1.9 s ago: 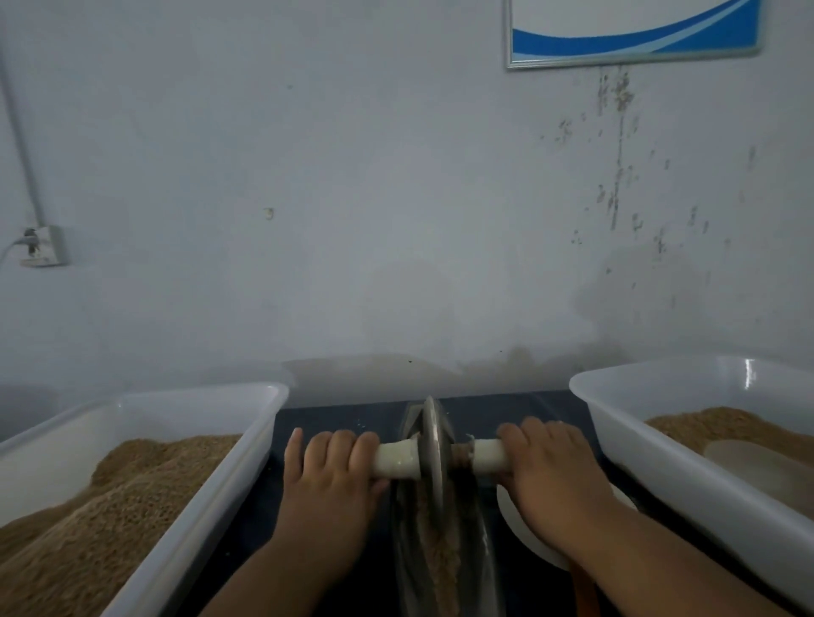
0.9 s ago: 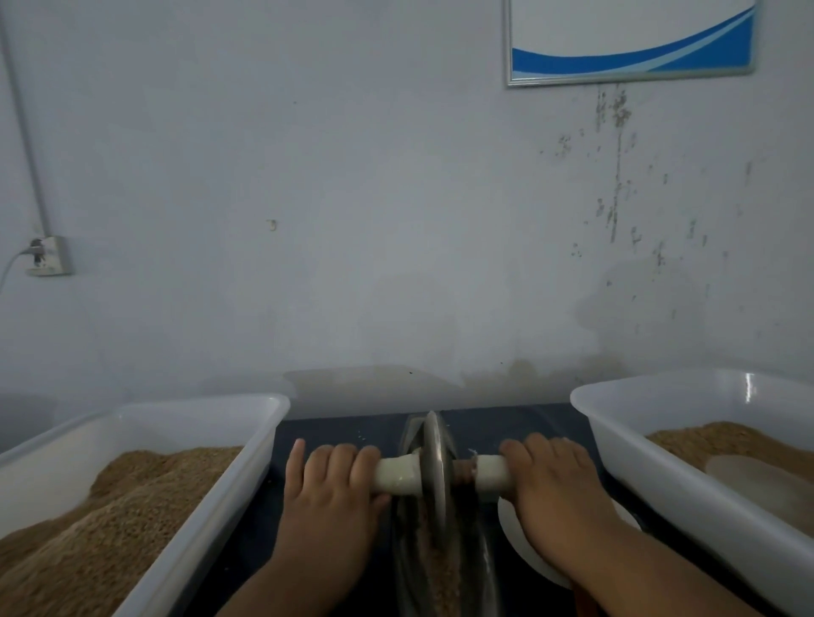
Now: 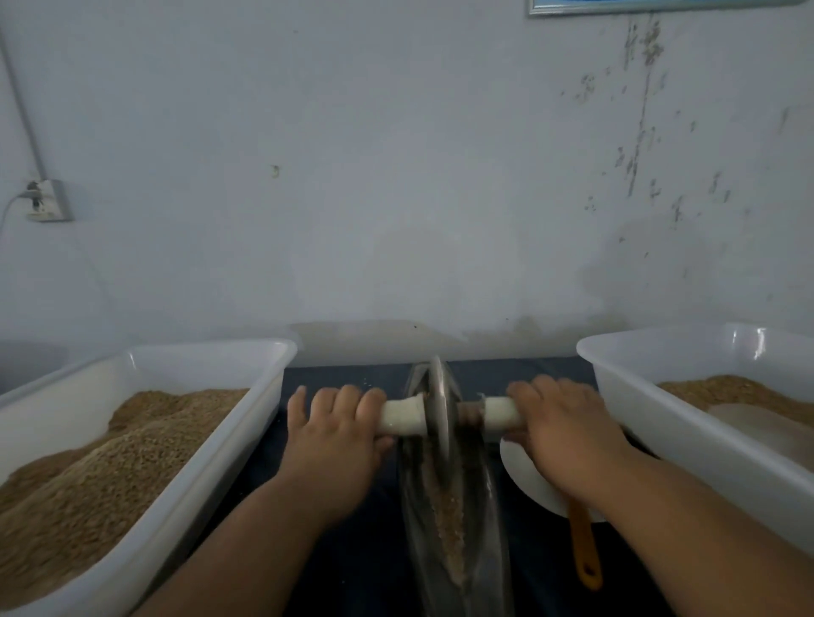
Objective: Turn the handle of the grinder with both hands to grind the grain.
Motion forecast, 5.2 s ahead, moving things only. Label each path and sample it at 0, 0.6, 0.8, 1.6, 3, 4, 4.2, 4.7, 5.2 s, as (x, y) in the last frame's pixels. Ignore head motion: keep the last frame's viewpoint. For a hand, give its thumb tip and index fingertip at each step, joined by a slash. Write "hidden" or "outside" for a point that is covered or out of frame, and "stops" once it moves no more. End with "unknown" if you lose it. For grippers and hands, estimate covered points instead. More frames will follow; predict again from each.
metal grinding wheel with white-wrapped handles: (441, 413) (456, 467) (452, 457) (451, 471) (442, 421) (444, 419) (445, 428) (447, 450) (449, 439)
left hand: (390, 443)/(375, 413) (393, 456)/(363, 470) (390, 447)/(364, 465) (386, 498)/(368, 469) (377, 431)/(383, 416) (374, 435)/(379, 418) (379, 441)/(382, 418) (383, 463)/(372, 449) (385, 452)/(380, 433)
right hand: (499, 429)/(502, 397) (529, 500)/(557, 484) (520, 483)/(540, 466) (524, 503)/(551, 478) (496, 420)/(488, 402) (492, 426)/(491, 400) (500, 436)/(497, 419) (515, 460)/(509, 447) (512, 456)/(508, 439)

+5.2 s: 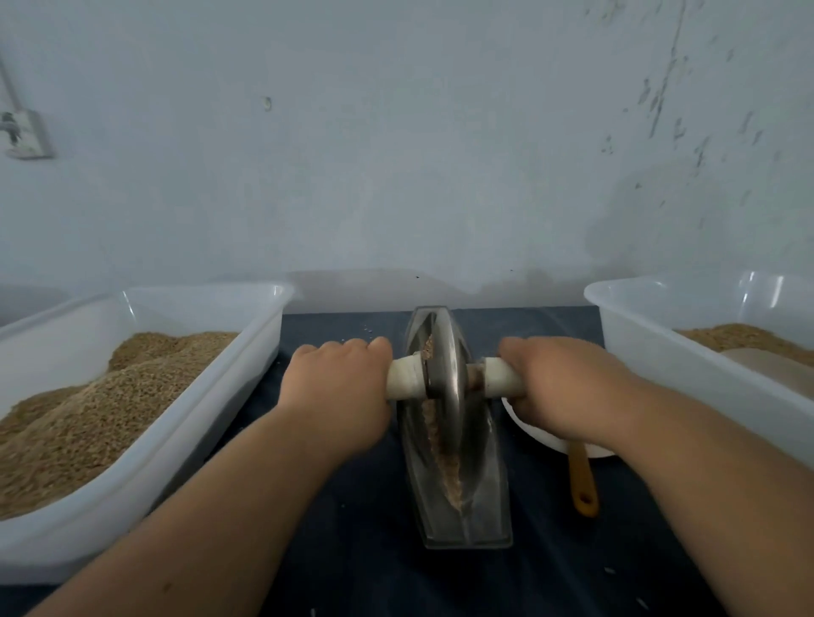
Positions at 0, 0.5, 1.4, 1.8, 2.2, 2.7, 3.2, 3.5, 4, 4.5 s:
metal grinding wheel with white-wrapped handles: (449, 377) (452, 380) (453, 400) (452, 357) (445, 404) (438, 355) (451, 406) (438, 367) (458, 393) (442, 361)
left hand: (384, 388)/(379, 369) (385, 387)/(376, 373) (379, 413)/(362, 395) (378, 369)/(383, 337) (371, 436)/(357, 411) (367, 384)/(372, 344) (365, 432)/(352, 411) (375, 385)/(369, 365) (378, 399)/(363, 381) (367, 375)/(367, 357)
right hand: (512, 394)/(509, 377) (519, 389)/(511, 380) (529, 431)/(529, 409) (518, 370)/(506, 352) (529, 431)/(533, 412) (500, 365)/(499, 336) (532, 431)/(535, 415) (498, 372)/(493, 349) (522, 423)/(525, 406) (497, 373)/(498, 348)

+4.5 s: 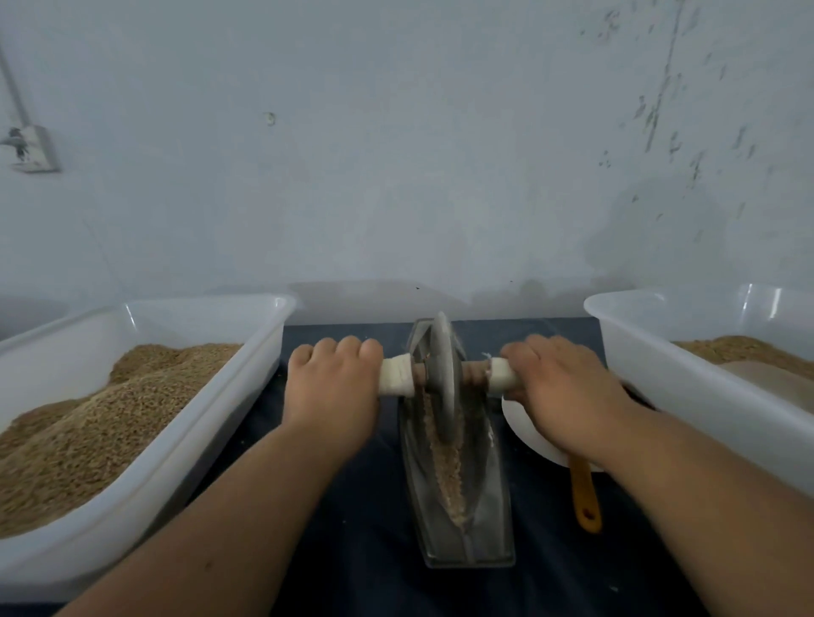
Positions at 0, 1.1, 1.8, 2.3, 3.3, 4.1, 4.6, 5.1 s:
metal grinding wheel with white-wrapped handles: (444, 374) (438, 369) (461, 416) (443, 376) (445, 380) (447, 364) (453, 427) (447, 368)
left hand: (369, 388)/(369, 370) (371, 388)/(365, 362) (392, 444)/(360, 407) (377, 404)/(361, 368) (380, 409)/(357, 374) (378, 400)/(362, 348) (385, 461)/(335, 437) (374, 390)/(360, 349)
right hand: (499, 386)/(499, 361) (510, 374)/(503, 346) (541, 451)/(548, 441) (509, 394)/(508, 365) (511, 402)/(519, 378) (511, 385)/(517, 350) (555, 445)/(555, 440) (499, 376)/(518, 368)

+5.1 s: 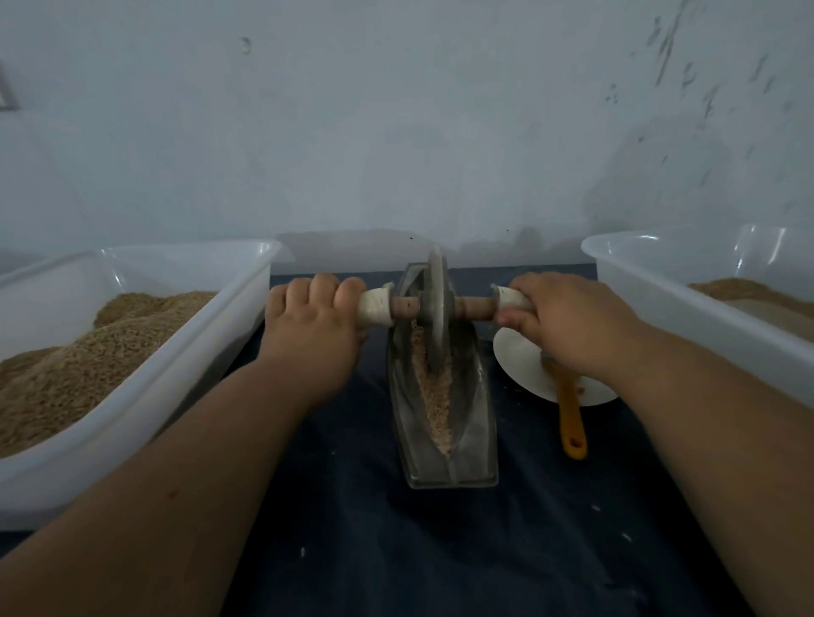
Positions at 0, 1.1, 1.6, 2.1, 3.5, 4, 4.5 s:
metal grinding wheel with white-wrapped handles: (438, 308) (433, 318) (438, 336) (445, 329) (439, 339) (436, 313) (443, 328)
left hand: (364, 331)/(348, 290) (366, 353)/(348, 309) (348, 355)/(337, 336) (368, 345)/(354, 311) (364, 358)/(340, 336) (363, 327)/(363, 296) (359, 339)/(367, 322)
right hand: (490, 314)/(511, 308) (495, 341)/(494, 307) (507, 358)/(507, 339) (506, 364)/(514, 337) (514, 362)/(515, 343) (500, 331)/(489, 292) (512, 345)/(504, 333)

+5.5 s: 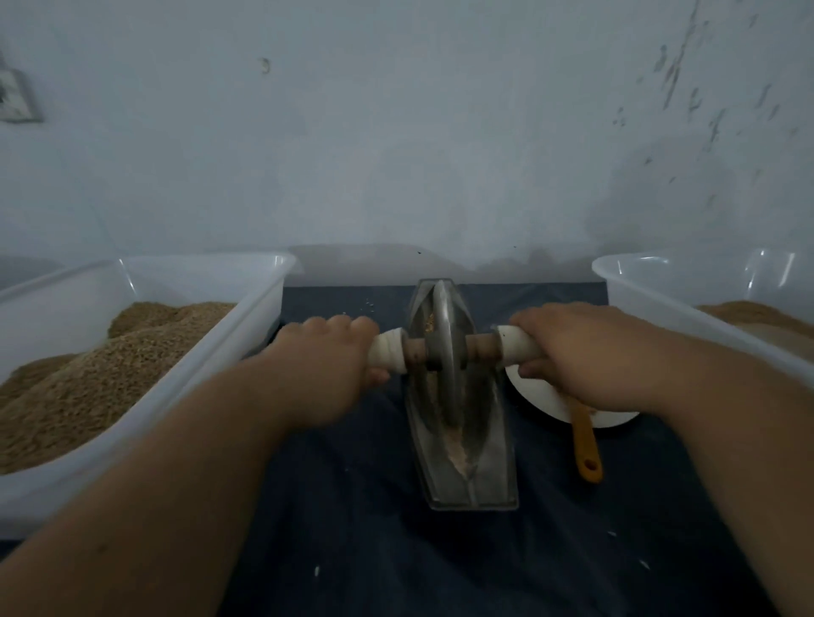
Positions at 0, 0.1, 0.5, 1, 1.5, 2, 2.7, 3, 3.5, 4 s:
metal grinding wheel with white-wrapped handles: (446, 349) (446, 331) (445, 341) (448, 357) (454, 335) (453, 359) (435, 307) (439, 303) (456, 346) (446, 307)
left hand: (388, 370)/(371, 349) (386, 355)/(374, 312) (390, 375)/(370, 330) (382, 387)/(364, 361) (387, 359)/(377, 315) (390, 380)/(372, 341) (346, 334)/(360, 267) (360, 341)/(358, 268) (393, 357)/(361, 335) (353, 318)/(361, 285)
right hand: (511, 366)/(510, 342) (504, 344)/(501, 306) (501, 363)/(501, 325) (511, 375)/(507, 356) (505, 363)/(502, 324) (541, 384)/(516, 367) (528, 316)/(512, 277) (539, 322)/(520, 257) (545, 370)/(530, 356) (540, 316)/(529, 288)

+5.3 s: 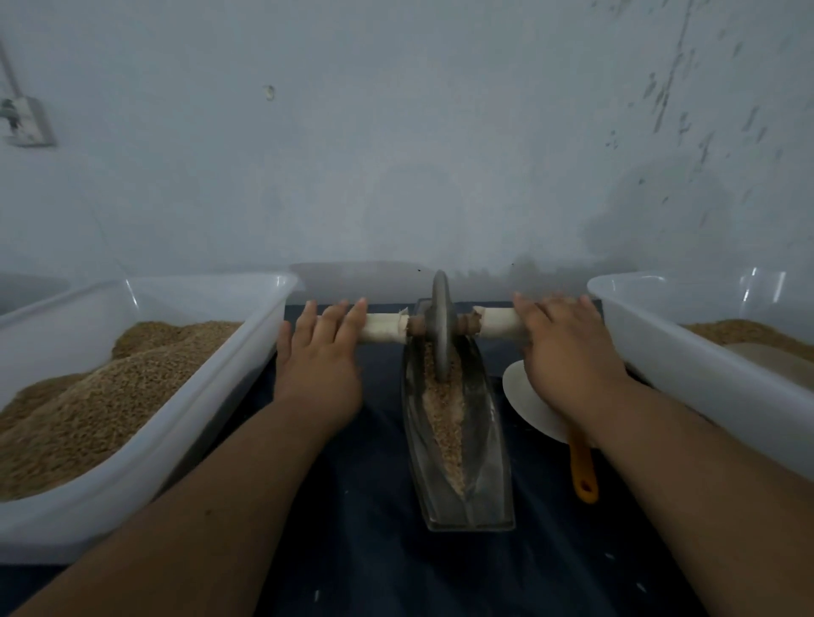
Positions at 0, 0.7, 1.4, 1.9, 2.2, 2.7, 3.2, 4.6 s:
metal grinding wheel with white-wrapped handles: (441, 324) (445, 344) (453, 360) (439, 332) (453, 332) (457, 369) (439, 339) (454, 372)
left hand: (357, 362)/(358, 293) (381, 361)/(362, 322) (371, 370)/(356, 336) (371, 348)/(348, 290) (373, 353)/(372, 307) (372, 368)/(360, 358) (392, 355)/(380, 329) (378, 383)/(396, 353)
right hand: (527, 341)/(520, 294) (543, 336)/(526, 318) (549, 371)/(532, 355) (552, 332)/(522, 286) (528, 348)/(524, 308) (554, 399)/(552, 384) (526, 349)/(517, 317) (539, 397)/(518, 354)

